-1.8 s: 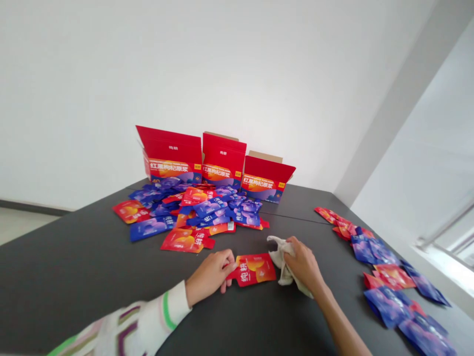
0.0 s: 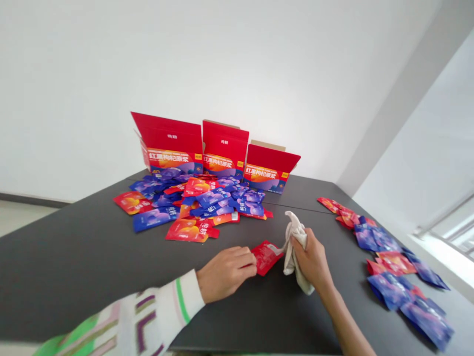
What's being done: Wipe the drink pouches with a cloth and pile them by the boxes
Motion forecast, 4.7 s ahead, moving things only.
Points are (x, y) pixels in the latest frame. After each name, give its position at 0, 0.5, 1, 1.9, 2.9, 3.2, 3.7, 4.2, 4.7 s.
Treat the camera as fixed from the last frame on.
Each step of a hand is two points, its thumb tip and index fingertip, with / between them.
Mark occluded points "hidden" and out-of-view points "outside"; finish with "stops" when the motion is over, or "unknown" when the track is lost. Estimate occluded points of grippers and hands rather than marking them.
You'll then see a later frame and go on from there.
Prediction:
white cloth: (295, 250) (262, 277) (283, 246) (259, 270) (285, 261) (289, 257) (311, 251) stops
red drink pouch: (265, 257) (271, 253) (266, 260) (247, 271) (189, 187) (196, 195) (180, 226) stops
blue drink pouch: hidden hidden hidden hidden hidden hidden hidden (362, 235) (264, 273)
left hand: (253, 271)/(256, 275) (258, 290)/(258, 300) (258, 284)/(255, 290) (243, 259)/(244, 262) (197, 192)/(193, 184) (206, 208)/(203, 199) (233, 268)/(244, 250) (239, 255)/(246, 238) (270, 264)/(271, 264)
right hand: (292, 243)/(293, 244) (271, 265)/(264, 252) (282, 244)/(280, 238) (269, 259)/(266, 251) (286, 250)/(288, 251) (291, 243)/(292, 241) (345, 224)/(356, 220) (367, 237)/(363, 234) (281, 280)/(258, 263)

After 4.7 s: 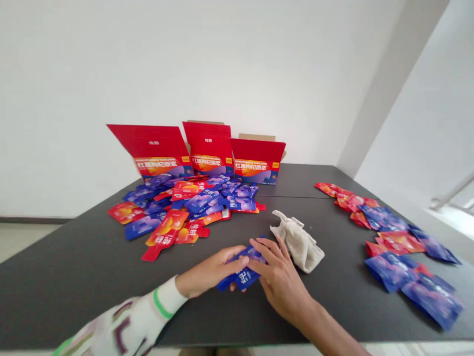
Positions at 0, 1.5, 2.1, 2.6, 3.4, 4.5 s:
white cloth: (298, 242) (233, 256) (244, 238) (242, 246) (246, 241) (259, 246)
blue drink pouch: (245, 269) (223, 257) (236, 260) (232, 261) (233, 262) (238, 258)
left hand: (248, 259)/(255, 259) (231, 273)/(233, 252) (231, 270)/(234, 249) (231, 269)/(233, 250) (232, 269)/(237, 253) (239, 282)/(242, 247)
right hand: (264, 274)/(239, 260) (241, 252)/(243, 240) (245, 251)/(248, 239) (245, 257)/(247, 244) (251, 253)/(253, 243) (262, 248)/(262, 243)

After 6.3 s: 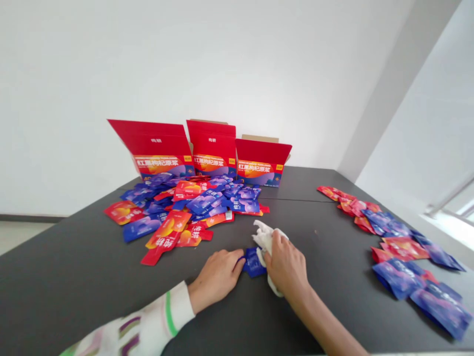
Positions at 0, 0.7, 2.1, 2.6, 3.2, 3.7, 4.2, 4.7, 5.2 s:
white cloth: (265, 245) (268, 239) (304, 237) (308, 237) (308, 237) (308, 237) (308, 237) (270, 248) (249, 263)
blue drink pouch: (254, 262) (257, 261) (195, 189) stops
blue drink pouch: (385, 224) (385, 224) (385, 224) (385, 224) (379, 225) (271, 280) (241, 266) (246, 271) (232, 278)
left hand: (244, 260)/(242, 265) (245, 262)/(244, 265) (225, 288)/(242, 268) (241, 275)/(254, 260) (242, 272)/(253, 258) (244, 250)/(261, 245) (239, 271)/(243, 261) stops
right hand: (265, 257)/(268, 245) (269, 253)/(270, 244) (304, 232)/(309, 224) (371, 230)/(382, 226) (386, 223)/(388, 230) (302, 262)/(286, 253) (287, 248)/(283, 228) (274, 259)/(276, 246) (259, 272)/(257, 256)

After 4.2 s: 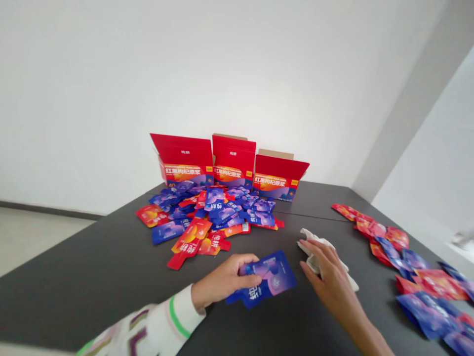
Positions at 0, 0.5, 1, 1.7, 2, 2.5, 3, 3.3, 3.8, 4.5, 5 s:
white cloth: (324, 253) (289, 264) (268, 277) (278, 261) (277, 260) (267, 272) (279, 259) (274, 260) (279, 258) (280, 255) (290, 255)
blue drink pouch: (265, 279) (266, 285) (253, 291) (263, 288) (262, 284) (254, 299) (264, 284) (262, 285) (264, 282) (265, 279) (268, 274)
left hand: (263, 283)/(265, 274) (262, 287)/(260, 275) (260, 286)/(263, 276) (260, 285)/(262, 277) (260, 286)/(262, 275) (259, 285)/(263, 274) (258, 285)/(262, 277) (258, 284)/(261, 277) (259, 283)/(262, 276) (259, 284)/(262, 275) (257, 295)/(264, 259)
right hand: (307, 265)/(303, 245) (293, 275)/(295, 262) (278, 287)/(276, 270) (275, 275)/(279, 264) (274, 274)/(281, 264) (271, 276)/(276, 267) (275, 273)/(278, 264) (274, 273)/(277, 263) (274, 275)/(277, 262) (275, 272)/(278, 258) (289, 253)/(295, 249)

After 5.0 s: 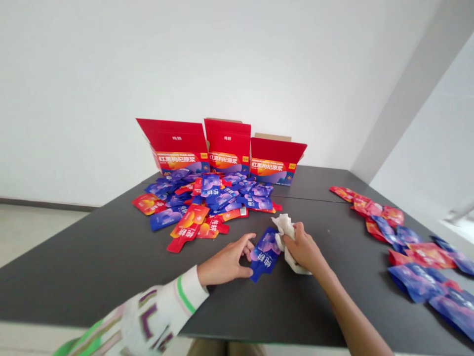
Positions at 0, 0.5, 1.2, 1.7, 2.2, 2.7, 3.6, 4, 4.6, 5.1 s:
white cloth: (287, 235) (275, 234) (260, 259) (273, 235) (264, 257) (269, 244) (272, 233) (263, 252) (268, 238) (300, 231)
blue drink pouch: (265, 253) (267, 257) (278, 240) (265, 256) (275, 238) (259, 261) (263, 253) (260, 262) (261, 256) (269, 250)
left hand: (254, 272)/(261, 240) (258, 270)/(262, 246) (259, 270)/(259, 233) (259, 270)/(258, 233) (259, 272)/(256, 232) (259, 275)/(256, 232) (257, 275)/(255, 231) (257, 275)/(255, 231) (256, 270)/(255, 230) (253, 268)/(260, 230)
right hand: (286, 234)/(291, 230) (276, 249)/(276, 236) (270, 258)/(267, 246) (274, 257)/(273, 244) (275, 264)/(272, 249) (276, 257)/(271, 244) (272, 253)/(269, 242) (271, 260)/(266, 248) (271, 260)/(268, 247) (300, 229)/(306, 226)

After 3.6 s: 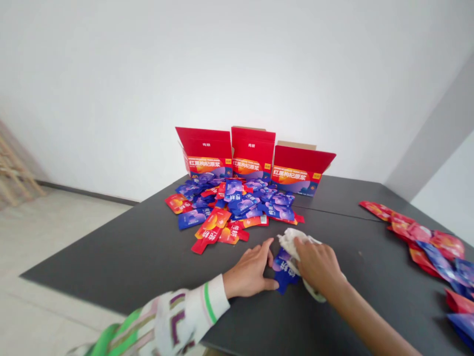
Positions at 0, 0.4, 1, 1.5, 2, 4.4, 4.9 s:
white cloth: (295, 247) (286, 267) (292, 253) (327, 249) (343, 259) stops
blue drink pouch: (285, 268) (282, 278) (283, 272) (293, 266) (286, 269) (271, 211) (271, 211)
blue drink pouch: (464, 270) (464, 270) (464, 270) (464, 270) (464, 270) (453, 279) (460, 248)
left hand: (278, 292)/(277, 243) (278, 292)/(277, 242) (277, 287)/(277, 242) (274, 284)/(283, 243) (258, 243)/(266, 224) (256, 241)/(259, 225) (263, 240)/(265, 225)
right hand: (295, 270)/(291, 256) (294, 278)/(288, 263) (294, 278)/(291, 263) (327, 247)/(333, 244) (286, 279)/(289, 247) (438, 280)/(439, 275) (451, 258)/(440, 251)

